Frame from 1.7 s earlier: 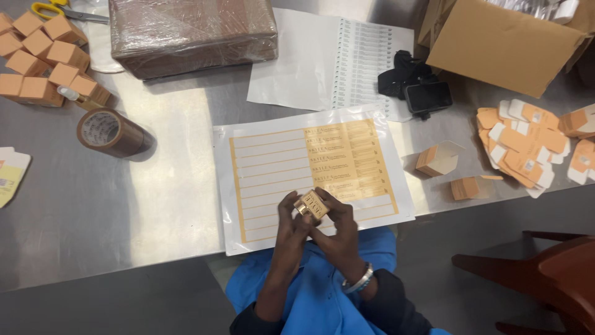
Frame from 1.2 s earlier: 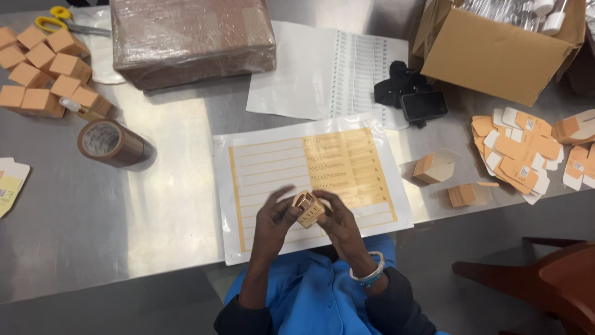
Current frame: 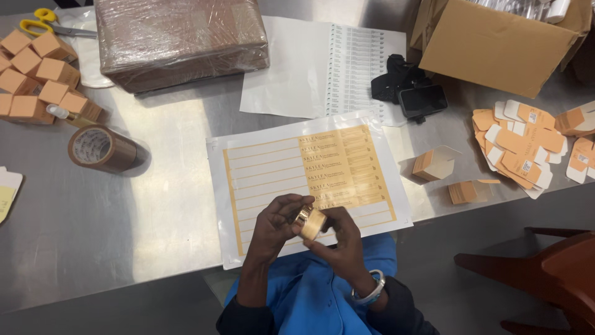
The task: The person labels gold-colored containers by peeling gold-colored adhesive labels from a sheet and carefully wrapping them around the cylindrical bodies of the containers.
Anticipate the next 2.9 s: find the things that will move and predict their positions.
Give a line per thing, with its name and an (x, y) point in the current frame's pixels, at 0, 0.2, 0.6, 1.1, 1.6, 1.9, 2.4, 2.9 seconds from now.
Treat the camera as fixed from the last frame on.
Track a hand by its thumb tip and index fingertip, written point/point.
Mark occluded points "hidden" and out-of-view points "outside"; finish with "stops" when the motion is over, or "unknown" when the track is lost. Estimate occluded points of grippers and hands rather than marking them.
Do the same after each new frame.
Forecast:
gold-lidded cosmetic jar: (310, 221) (310, 225) (312, 220) (136, 228) (34, 244) stops
left hand: (301, 228)/(299, 199) (300, 229)/(299, 198) (302, 223)/(301, 201) (140, 222)/(130, 224) (234, 258)/(215, 256) (315, 261)/(317, 254) (318, 261)/(313, 251) (311, 250)/(302, 222)
right hand: (310, 240)/(321, 214) (304, 239)/(318, 227) (310, 234)/(314, 228) (342, 223)/(345, 218) (397, 208)/(402, 204) (334, 245)/(338, 217) (334, 238)/(328, 232) (325, 250)/(322, 237)

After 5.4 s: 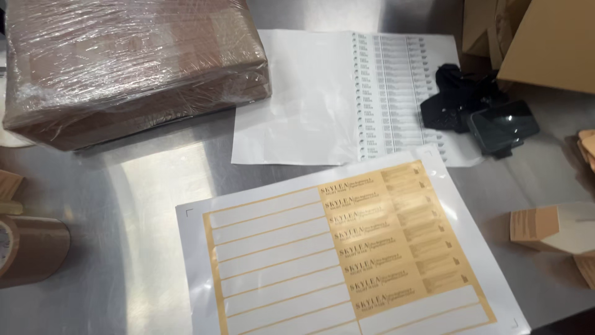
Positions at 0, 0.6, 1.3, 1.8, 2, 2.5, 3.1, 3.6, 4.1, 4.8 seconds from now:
gold-lidded cosmetic jar: hidden hidden outside (436, 334) outside outside outside outside outside outside
gold-lidded cosmetic jar: hidden hidden (341, 326) (438, 287) (412, 292) (401, 286) (438, 305) (438, 305) outside outside
gold-lidded cosmetic jar: hidden hidden outside outside outside (448, 330) outside outside outside outside
right hand: (329, 249)/(336, 227) (333, 274)/(340, 246) outside/(338, 316) outside/(447, 278) outside/(415, 275) (432, 279)/(406, 269) outside/(469, 333) outside/(476, 294) outside/(423, 303) outside

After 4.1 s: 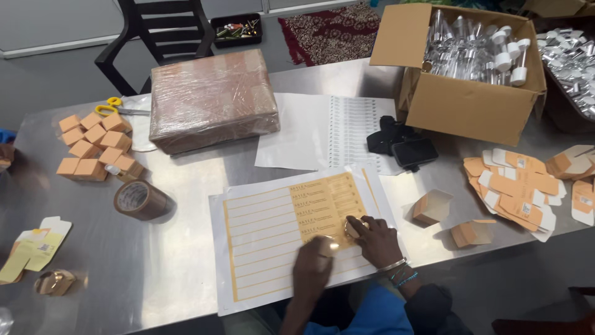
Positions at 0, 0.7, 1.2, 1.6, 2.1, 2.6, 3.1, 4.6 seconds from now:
gold-lidded cosmetic jar: (326, 247) (236, 237) stops
gold-lidded cosmetic jar: (353, 228) (255, 235) stops
gold-lidded cosmetic jar: (368, 226) (272, 227) (278, 223) stops
gold adhesive label strip: (339, 245) (339, 245) (339, 245) (339, 245) (339, 245) (342, 243) (339, 242) (379, 279)
left hand: (331, 255)/(327, 242) (292, 305)/(284, 297) (323, 304)/(323, 295) (309, 270)/(309, 263) (304, 278)/(306, 265) (303, 273)/(312, 261) (304, 272)/(316, 260) (350, 294)/(351, 280)
right hand: (357, 242)/(349, 216) (286, 252)/(284, 225) (331, 289)/(324, 279) (324, 283)/(322, 277) (313, 264)/(317, 254) (314, 261)/(317, 250) (316, 256)/(318, 248) (373, 277)/(372, 276)

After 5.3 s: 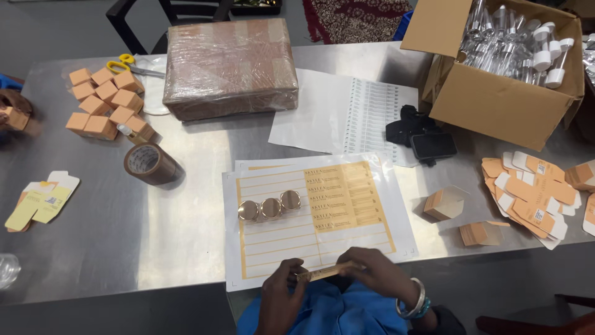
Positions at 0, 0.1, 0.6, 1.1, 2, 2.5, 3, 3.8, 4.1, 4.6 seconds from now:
gold-lidded cosmetic jar: (249, 210) (249, 210) (249, 210) (252, 209) (311, 275) (312, 263) (312, 263) (312, 281) (310, 274) (309, 274)
gold adhesive label strip: (330, 271) (329, 266) (357, 251) (371, 260) (362, 283) (348, 266) (348, 266) (349, 265) (342, 260) (338, 266)
left hand: (309, 276)/(303, 261) (305, 274)/(298, 263) (318, 272)/(311, 261) (270, 219)/(247, 197) (329, 283)/(331, 270) (341, 269)/(331, 264) (348, 277)/(333, 267) (329, 292)/(326, 285) (328, 282)/(322, 280) (328, 282)/(322, 277)
right hand: (341, 277)/(340, 266) (351, 268)/(350, 260) (326, 273)/(319, 263) (341, 256)/(340, 253) (352, 273)/(370, 277) (353, 249)/(359, 246) (350, 247)/(359, 246) (371, 243)/(384, 241) (365, 278)/(345, 259) (333, 277)/(323, 267)

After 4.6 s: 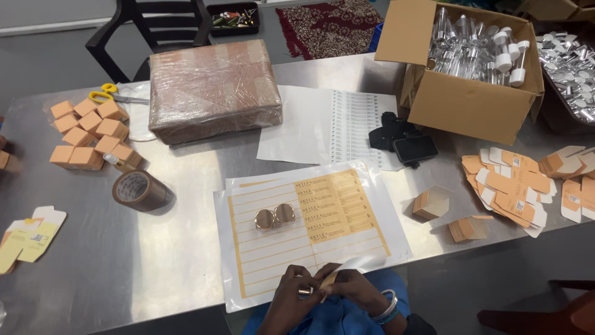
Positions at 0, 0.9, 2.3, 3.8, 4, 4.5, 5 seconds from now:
gold-lidded cosmetic jar: (304, 288) (297, 289) (319, 277) stops
gold adhesive label strip: (333, 276) (363, 275) (368, 284) (372, 285) stops
left hand: (325, 293)/(319, 289) (292, 288)/(287, 268) (308, 279)/(317, 265) (314, 300)/(311, 259) (317, 289)/(311, 260) stops
right hand: (329, 288)/(319, 279) (335, 265)/(331, 266) (344, 277)/(340, 274) (339, 281)/(336, 274) stops

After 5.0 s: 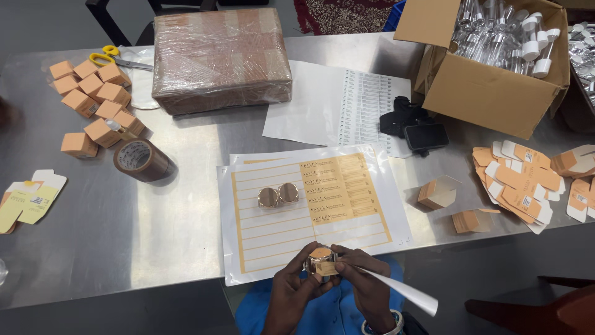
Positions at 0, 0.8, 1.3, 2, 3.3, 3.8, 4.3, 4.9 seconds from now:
gold-lidded cosmetic jar: (321, 262) (322, 259) (314, 252) (305, 253) (318, 259) (320, 249) stops
gold adhesive label strip: (374, 276) (374, 275) (361, 267) (352, 266) (353, 258) stops
left hand: (319, 276)/(314, 244) (320, 264)/(322, 256) (309, 256)/(314, 247) (296, 253)/(302, 250) (296, 258)/(311, 255) (326, 277)/(320, 246) (331, 277)/(325, 245) (317, 260)/(319, 244)
right hand: (340, 266)/(337, 261) (340, 264)/(337, 261) (351, 265)/(351, 258) (344, 264)/(342, 261) (344, 256)/(341, 261) (343, 260)/(343, 257) (347, 256)/(344, 254) (338, 256)/(338, 254)

